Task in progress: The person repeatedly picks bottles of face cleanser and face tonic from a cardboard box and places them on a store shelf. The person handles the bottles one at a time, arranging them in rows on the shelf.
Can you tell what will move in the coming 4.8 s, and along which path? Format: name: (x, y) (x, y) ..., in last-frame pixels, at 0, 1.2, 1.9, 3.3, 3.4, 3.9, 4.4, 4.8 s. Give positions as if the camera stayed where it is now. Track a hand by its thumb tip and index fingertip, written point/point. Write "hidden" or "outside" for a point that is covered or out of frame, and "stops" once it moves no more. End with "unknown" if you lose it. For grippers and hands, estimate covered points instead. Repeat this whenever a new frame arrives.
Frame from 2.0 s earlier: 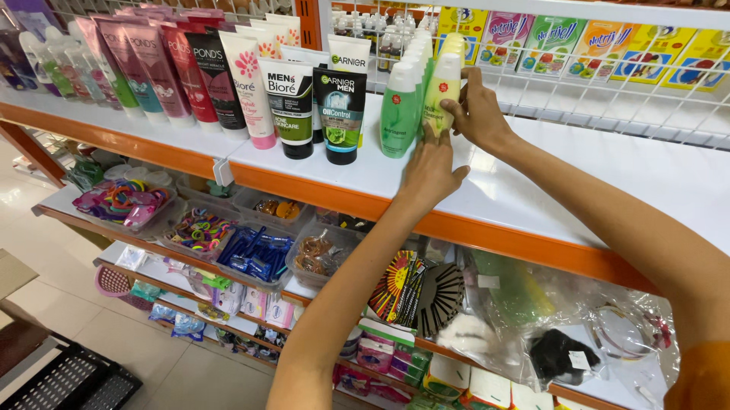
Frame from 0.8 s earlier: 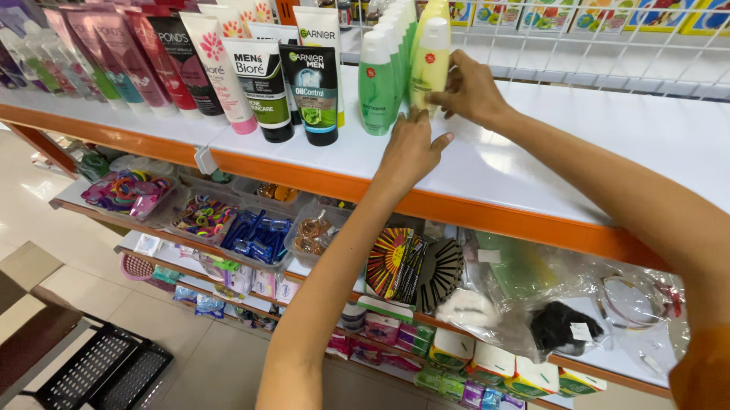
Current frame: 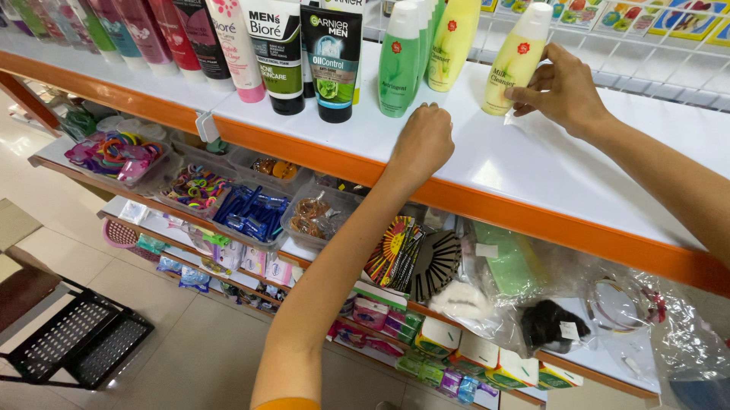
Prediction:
yellow milk cleanser bottle with white cap: (516, 60) (517, 61) (504, 61) (447, 42) (448, 41) (444, 45) (394, 131) (394, 131)
left hand: (434, 132)/(436, 142) (488, 110)/(464, 92) (482, 111)/(460, 98) (465, 110)/(438, 85) (465, 110)/(438, 86) (456, 100)/(441, 98) (302, 244)/(308, 239) outside
right hand: (505, 95)/(525, 69) (508, 95)/(527, 70) (496, 94)/(514, 67) (443, 78)/(468, 52) (443, 78)/(470, 53) (441, 80)/(482, 46) (314, 231)/(319, 213) outside

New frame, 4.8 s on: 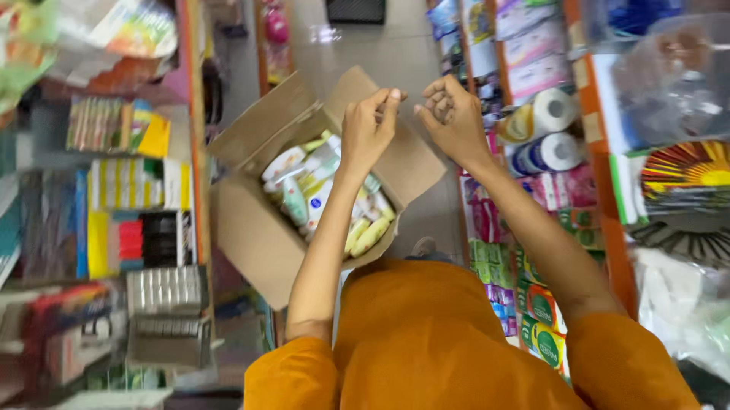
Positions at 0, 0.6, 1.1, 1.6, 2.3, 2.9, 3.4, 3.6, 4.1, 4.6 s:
yellow milk cleanser bottle: (371, 236) (371, 236) (371, 236) (358, 245) (321, 168) (339, 148) (457, 87) (607, 52) outside outside
left hand: (396, 97)/(405, 100) (321, 206)/(320, 197) (352, 219)/(353, 217) (329, 211)/(331, 207) (315, 176)/(311, 166) (331, 155)/(325, 142) (449, 84)/(451, 72) (598, 49)/(608, 30) outside outside
right hand: (420, 108)/(426, 97) (354, 190)/(349, 188) (365, 219)/(361, 220) (360, 228)/(361, 230) (321, 177)/(317, 182) (341, 154)/(332, 157) (459, 105)/(464, 89) (603, 76)/(626, 55) outside outside

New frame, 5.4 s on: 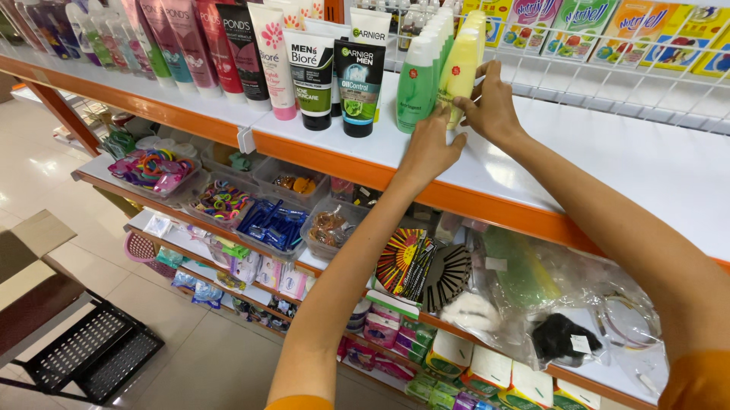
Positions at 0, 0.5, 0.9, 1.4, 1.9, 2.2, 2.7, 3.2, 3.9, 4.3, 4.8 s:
yellow milk cleanser bottle: (457, 77) (456, 81) (451, 84) (442, 94) stops
left hand: (466, 133)/(451, 106) (466, 136)/(457, 111) (453, 130)/(445, 124) (444, 128)/(447, 110) (265, 368)/(263, 358) outside outside outside outside outside outside
right hand: (455, 99)/(477, 80) (452, 103)/(476, 82) (456, 102)/(477, 87) (452, 104)/(471, 88) (275, 360)/(274, 352) outside outside outside outside outside outside/(176, 402)

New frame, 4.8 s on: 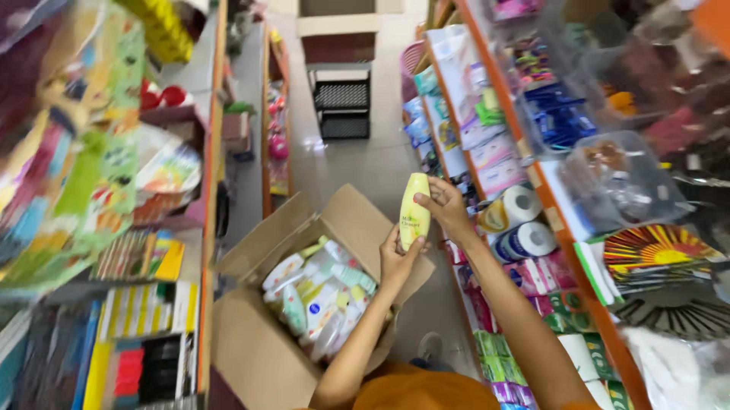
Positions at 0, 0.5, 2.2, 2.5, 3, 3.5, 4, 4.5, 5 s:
yellow milk cleanser bottle: (414, 213) (676, 180) outside outside outside outside hidden hidden hidden
left hand: (422, 239)/(409, 220) (655, 226)/(648, 189) outside outside outside outside (467, 221)/(466, 209) (345, 284)/(336, 273) (328, 270)/(318, 257)
right hand: (411, 198)/(417, 176) (673, 187)/outside outside outside unknown

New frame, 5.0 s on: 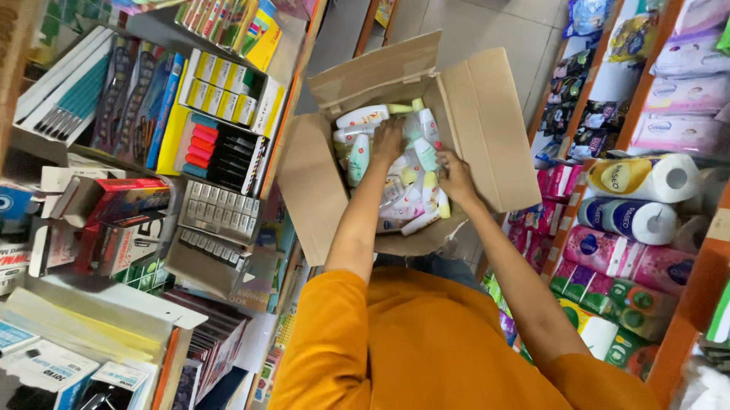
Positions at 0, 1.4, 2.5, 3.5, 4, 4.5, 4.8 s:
left hand: (407, 138)/(404, 118) (391, 162)/(386, 148) (370, 166)/(375, 147) (370, 135)/(377, 123) (393, 141)/(390, 139) (390, 75)/(382, 70) (393, 74)/(387, 73)
right hand: (441, 169)/(435, 153) (421, 177)/(434, 146) (420, 120)/(418, 109) (420, 186)/(417, 176) (408, 158)/(409, 150) (392, 89)/(396, 92) (389, 92)/(393, 100)

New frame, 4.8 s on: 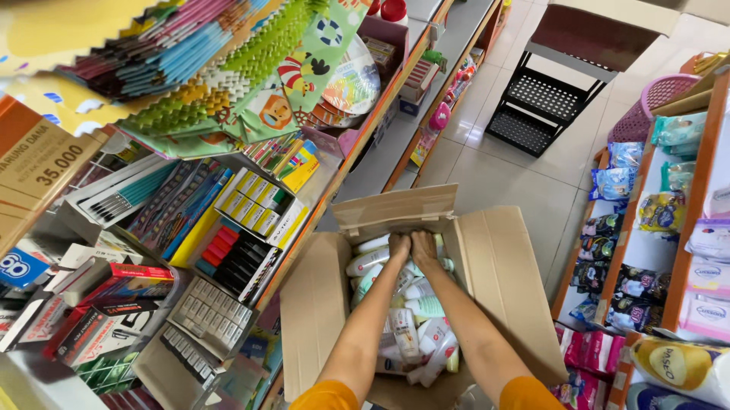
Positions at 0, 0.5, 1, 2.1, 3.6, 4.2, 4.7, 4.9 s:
yellow milk cleanser bottle: (410, 245) (410, 245) (434, 253) (522, 235) hidden hidden hidden hidden
left hand: (417, 223)/(412, 220) (418, 240)/(417, 242) (441, 284)/(417, 242) (569, 225)/(537, 171) unknown
right hand: (413, 236)/(415, 243) (412, 269)/(408, 256) (468, 272)/(469, 246) (509, 322)/(530, 265) unknown

